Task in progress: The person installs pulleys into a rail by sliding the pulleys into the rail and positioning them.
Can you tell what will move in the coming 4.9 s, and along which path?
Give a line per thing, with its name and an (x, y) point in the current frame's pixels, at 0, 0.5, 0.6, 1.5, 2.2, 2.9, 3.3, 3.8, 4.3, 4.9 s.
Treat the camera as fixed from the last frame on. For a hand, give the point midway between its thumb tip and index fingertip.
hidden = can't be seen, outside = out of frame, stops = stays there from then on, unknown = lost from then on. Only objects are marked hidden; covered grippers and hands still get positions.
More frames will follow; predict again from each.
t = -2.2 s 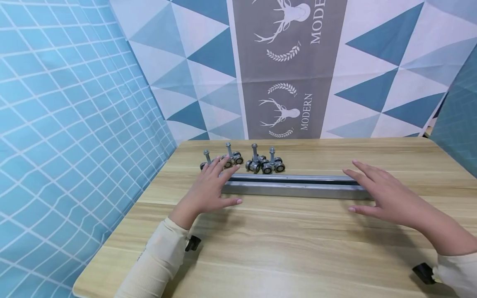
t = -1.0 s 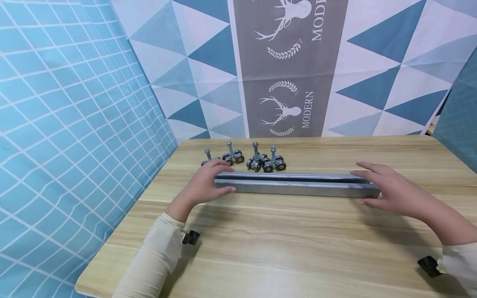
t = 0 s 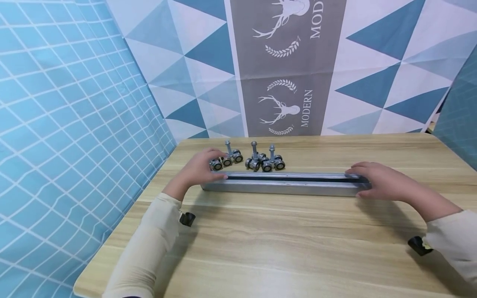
four-wheeled metal pulley with bolt: (214, 165) (214, 165) (214, 165) (208, 164) (208, 164) (195, 169) (191, 174) (189, 180) (190, 182) (196, 181)
left hand: (223, 167) (215, 159) (212, 157) (204, 151) (201, 154) (187, 160) (184, 163) (182, 167) (186, 170) (192, 170)

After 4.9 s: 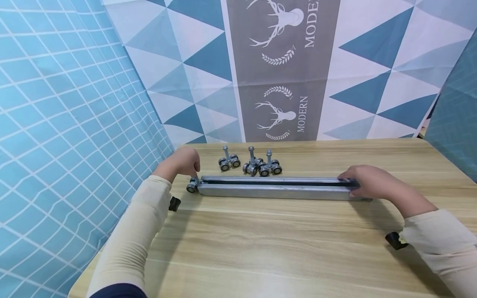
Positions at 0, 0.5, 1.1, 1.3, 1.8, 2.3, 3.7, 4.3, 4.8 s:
four-wheeled metal pulley with bolt: (196, 183) (201, 182) (209, 181) (212, 181) (221, 181) (228, 181) (242, 181) (249, 181) (253, 181)
left hand: (190, 174) (194, 175) (198, 170) (202, 168) (211, 170) (220, 174) (238, 173) (243, 174) (249, 174)

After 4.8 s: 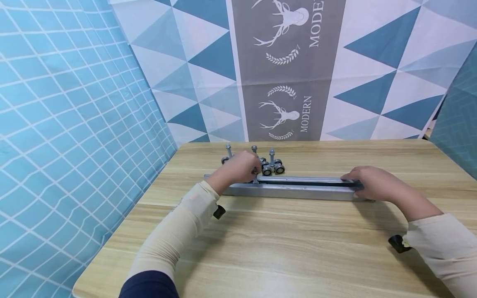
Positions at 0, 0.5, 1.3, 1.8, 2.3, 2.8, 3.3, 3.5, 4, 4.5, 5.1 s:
four-wheeled metal pulley with bolt: (256, 180) (258, 181) (265, 181) (271, 181) (278, 181) (284, 182) (290, 181) (292, 182) (298, 182) (303, 182) (308, 183)
left hand: (252, 173) (254, 173) (263, 173) (269, 173) (273, 174) (277, 174) (283, 173) (284, 173) (290, 173) (297, 174) (301, 173)

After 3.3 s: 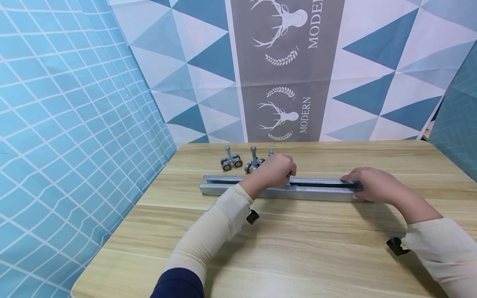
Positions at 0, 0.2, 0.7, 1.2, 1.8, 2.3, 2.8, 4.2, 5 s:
four-wheeled metal pulley with bolt: (288, 182) (291, 183) (297, 183) (302, 183) (307, 184) (310, 184) (313, 184) (322, 185) (329, 186)
left hand: (282, 174) (283, 174) (289, 174) (295, 175) (300, 174) (304, 173) (307, 172) (317, 171) (326, 172)
right hand: (346, 191) (345, 191) (346, 190) (347, 190) (353, 191) (359, 190) (361, 189) (370, 187) (369, 187)

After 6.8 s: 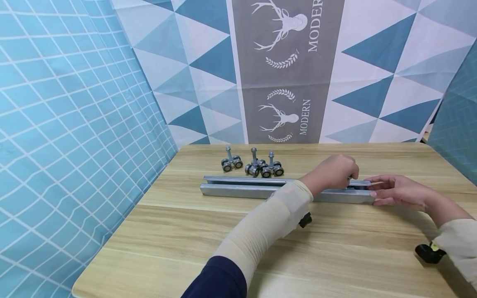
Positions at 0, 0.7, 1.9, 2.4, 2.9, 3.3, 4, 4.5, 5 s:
left hand: (348, 179) (355, 179) (336, 175) (299, 174) (273, 172) (257, 169) (238, 156) (227, 150) (227, 149)
right hand: (368, 189) (369, 189) (353, 189) (350, 195) stops

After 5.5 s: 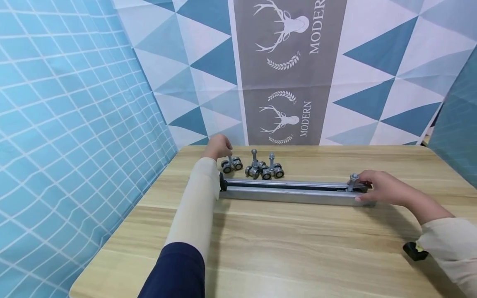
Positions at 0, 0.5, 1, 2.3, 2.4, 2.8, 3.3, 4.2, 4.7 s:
four-wheeled metal pulley with bolt: (231, 163) (232, 165) (226, 165) (192, 169) (189, 170) (188, 179) (190, 186) (191, 187) (195, 187)
left hand: (226, 153) (225, 155) (219, 154) (184, 155) (182, 157) (180, 165) (183, 172) (187, 175) (191, 175)

